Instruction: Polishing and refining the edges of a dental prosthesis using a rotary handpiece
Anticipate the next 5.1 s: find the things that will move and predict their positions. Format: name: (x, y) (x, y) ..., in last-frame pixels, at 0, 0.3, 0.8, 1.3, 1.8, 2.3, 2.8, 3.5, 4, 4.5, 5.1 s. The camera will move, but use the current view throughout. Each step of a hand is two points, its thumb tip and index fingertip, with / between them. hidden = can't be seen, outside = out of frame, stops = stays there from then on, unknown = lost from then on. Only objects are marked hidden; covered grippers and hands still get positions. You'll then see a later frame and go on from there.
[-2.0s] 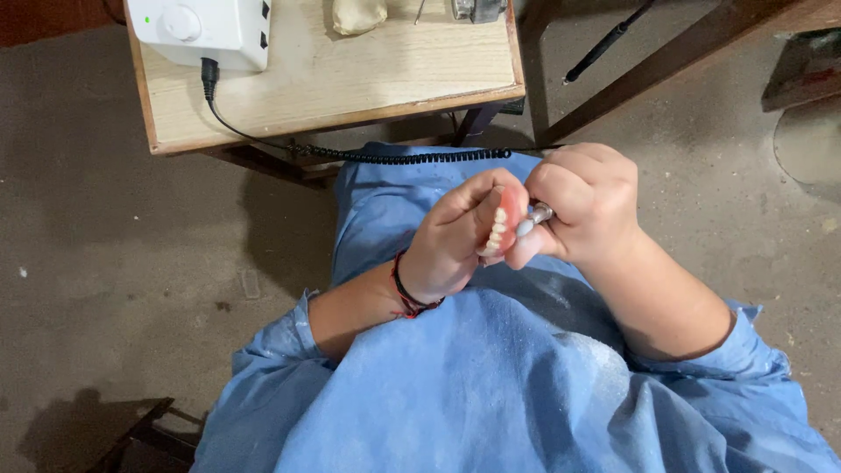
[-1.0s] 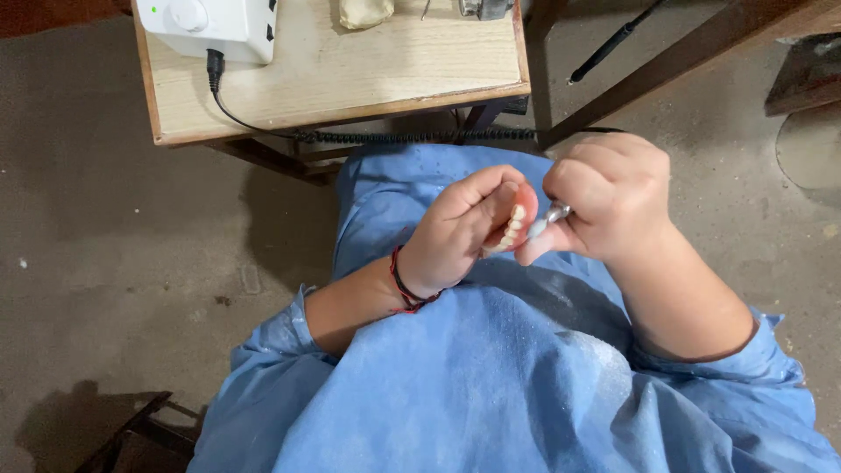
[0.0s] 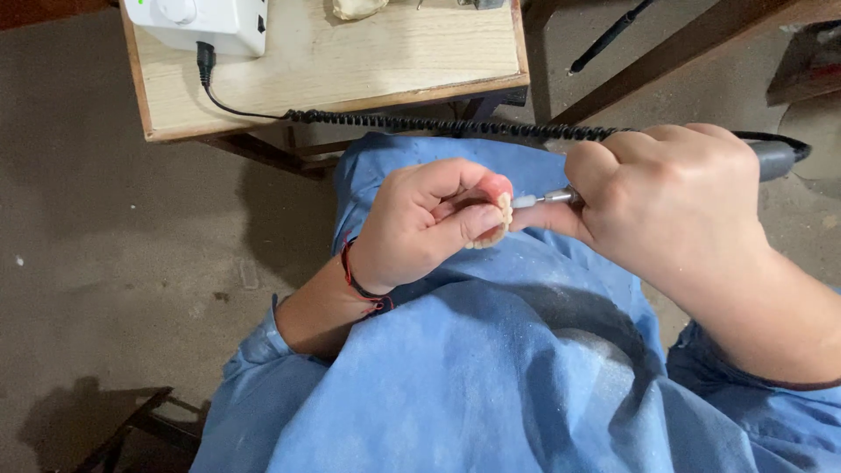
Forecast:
pink denture with white teeth: (494, 215) (490, 213) (490, 210) (493, 206) (489, 203) (484, 197) (491, 199) (494, 200) (496, 198) (509, 215) (512, 218)
gray rotary handpiece with coiled cord: (664, 177) (668, 174) (670, 174) (677, 185) (687, 188) (683, 192) (677, 199) (649, 198) (638, 199) (605, 208) (591, 198)
left hand: (497, 213)/(501, 207) (493, 210)/(498, 209) (495, 206)/(500, 203) (498, 202)/(501, 201) (490, 198)/(495, 194) (484, 193)/(490, 183) (493, 193)/(499, 186) (494, 192)/(503, 182) (497, 190)/(504, 181) (501, 209)/(520, 199) (509, 205)/(525, 205)
right hand: (503, 218)/(620, 204) (502, 215)/(625, 204) (507, 215)/(624, 200) (505, 216)/(631, 214) (522, 210)/(641, 214) (523, 216)/(631, 210) (513, 215)/(628, 216) (511, 225)/(618, 212) (503, 223)/(612, 212) (512, 250)/(578, 200) (514, 256)/(549, 184)

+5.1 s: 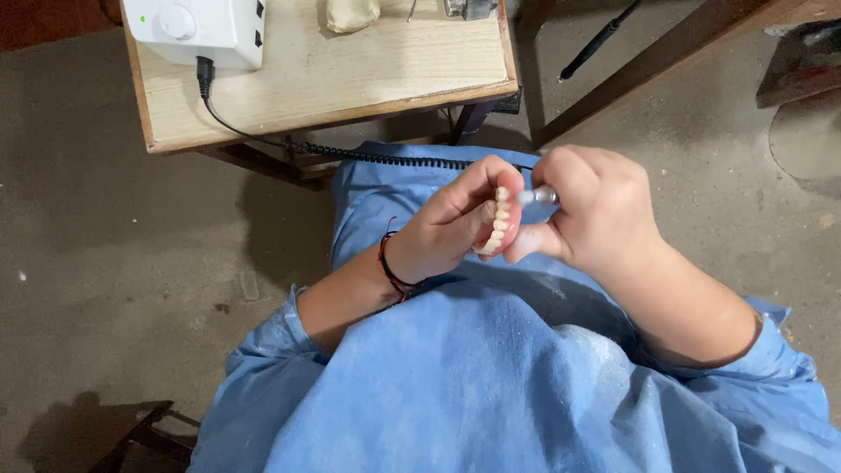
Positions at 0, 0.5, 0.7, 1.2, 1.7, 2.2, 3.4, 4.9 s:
pink denture with white teeth: (502, 218) (499, 217) (500, 220) (494, 200) (494, 198) (494, 202) (496, 187) (502, 199)
gray rotary handpiece with coiled cord: (578, 197) (573, 195) (569, 197) (568, 203) (568, 202) (569, 187) (586, 186) (564, 206)
left hand: (498, 205)/(514, 205) (496, 204)/(507, 207) (495, 204)/(508, 215) (488, 180)/(500, 194) (487, 177)/(498, 198) (486, 176)/(500, 208) (488, 169)/(510, 183) (493, 179)/(513, 192)
right hand: (506, 256)/(538, 186) (506, 252)/(535, 187) (506, 261)/(528, 189) (494, 260)/(532, 194) (487, 254)/(531, 194) (494, 265)/(533, 176) (488, 238)/(561, 173) (497, 257)/(532, 204)

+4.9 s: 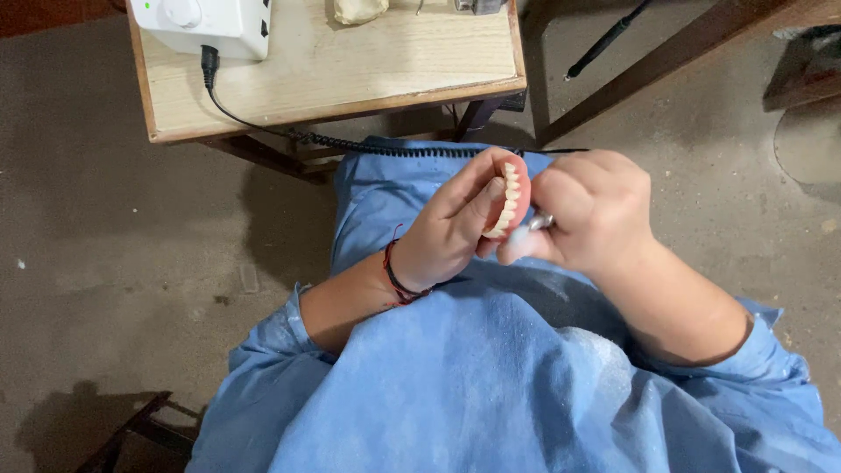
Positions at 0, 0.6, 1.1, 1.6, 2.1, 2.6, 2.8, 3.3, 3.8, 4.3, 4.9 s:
pink denture with white teeth: (510, 197) (490, 205) (488, 204) (485, 200) (483, 199) (482, 189) (481, 188) (479, 186) (482, 183) (479, 177) (477, 177)
gray rotary handpiece with coiled cord: (572, 206) (640, 197) (658, 185) (653, 190) (646, 194) (637, 195) (635, 194) (642, 198) (645, 195) (636, 197) (629, 203)
left hand: (502, 177)/(522, 190) (489, 199)/(495, 195) (490, 193)/(493, 199) (483, 184)/(487, 183) (482, 184)/(482, 185) (478, 175)/(481, 173) (477, 174)/(478, 171) (475, 169)/(478, 171) (477, 166)/(482, 165) (471, 159)/(476, 158) (465, 162)/(472, 159)
right hand: (503, 256)/(539, 204) (522, 248)/(610, 217) (494, 227)/(613, 210) (486, 224)/(607, 217) (486, 225)/(607, 218) (491, 216)/(600, 212) (491, 214)/(596, 210) (482, 221)/(602, 218) (483, 218)/(605, 213) (488, 211)/(598, 213) (489, 212)/(592, 210)

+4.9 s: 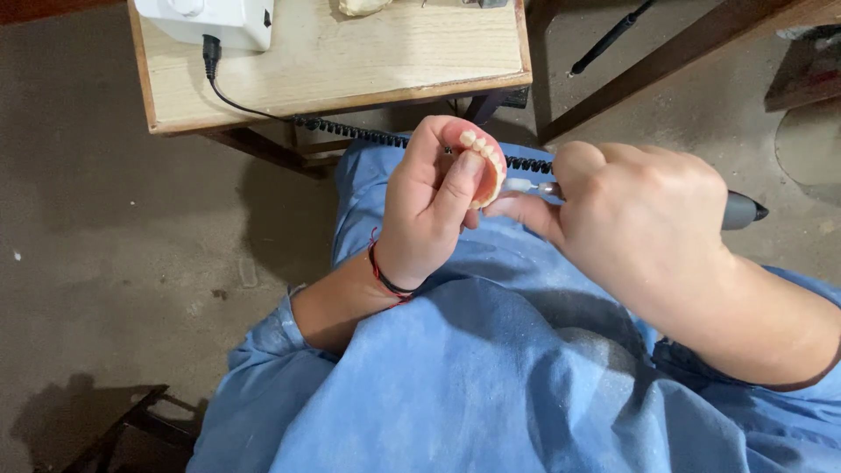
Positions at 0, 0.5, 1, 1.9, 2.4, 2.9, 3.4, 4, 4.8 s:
pink denture with white teeth: (484, 169) (483, 165) (487, 165) (487, 172) (490, 169) (500, 181) (500, 189) (505, 202) (517, 213)
gray rotary handpiece with coiled cord: (636, 198) (627, 199) (637, 197) (632, 191) (626, 200) (602, 200) (596, 201) (591, 204) (598, 191)
left hand: (472, 154)/(478, 151) (473, 148)/(479, 147) (477, 147)/(480, 145) (480, 157)/(484, 153) (482, 154)/(491, 153) (498, 157)/(511, 171) (505, 165)/(508, 187) (509, 177)/(518, 201) (515, 193)/(528, 206)
right hand: (493, 206)/(597, 205) (490, 205)/(590, 208) (497, 196)/(596, 205) (489, 208)/(595, 202) (493, 209)/(590, 210) (489, 223)/(571, 212) (496, 234)/(568, 202) (496, 249)/(561, 208) (503, 263)/(582, 196)

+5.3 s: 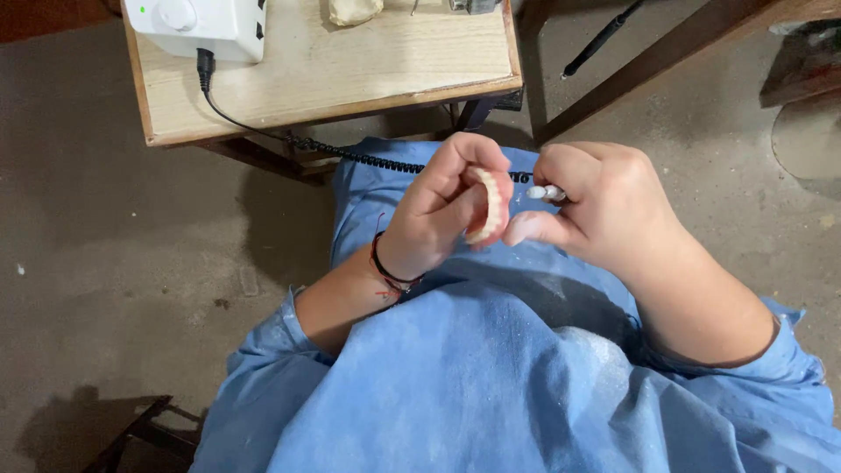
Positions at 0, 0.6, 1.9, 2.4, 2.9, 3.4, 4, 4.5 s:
gray rotary handpiece with coiled cord: (587, 196) (570, 211) (636, 191) (633, 197) (633, 197) (619, 196) (583, 197) (563, 198)
left hand: (486, 190)/(502, 169) (479, 200)/(499, 177) (478, 184)/(483, 162) (472, 181)/(477, 160) (471, 181)/(475, 160) (475, 183)/(480, 160) (487, 203)/(507, 182) (478, 189)/(500, 172)
right hand: (510, 241)/(559, 196) (505, 255)/(539, 208) (493, 221)/(598, 211) (489, 218)/(591, 216) (488, 220)/(596, 212) (494, 224)/(581, 203) (500, 265)/(561, 198) (502, 265)/(535, 194)

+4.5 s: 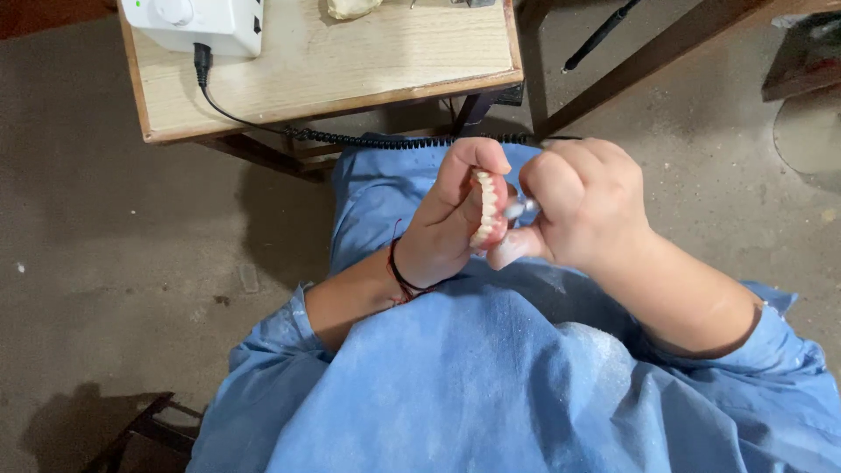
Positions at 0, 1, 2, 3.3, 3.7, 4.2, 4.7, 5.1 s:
pink denture with white teeth: (489, 208) (488, 200) (495, 213) (490, 220) (482, 216) (475, 208) (473, 198) (468, 189)
gray rotary handpiece with coiled cord: (565, 197) (559, 194) (578, 191) (595, 184) (637, 170) (642, 179) (648, 188) (636, 193)
left hand: (479, 188)/(502, 171) (475, 179)/(495, 158) (490, 204)/(507, 179) (482, 210)/(504, 185) (487, 204)/(505, 183) (481, 193)/(494, 173) (477, 185)/(488, 163) (473, 174)/(480, 152)
right hand: (504, 264)/(537, 192) (500, 254)/(525, 197) (502, 268)/(549, 192) (510, 271)/(576, 188) (494, 251)/(600, 194) (487, 235)/(598, 201) (484, 220)/(598, 212) (475, 220)/(591, 209)

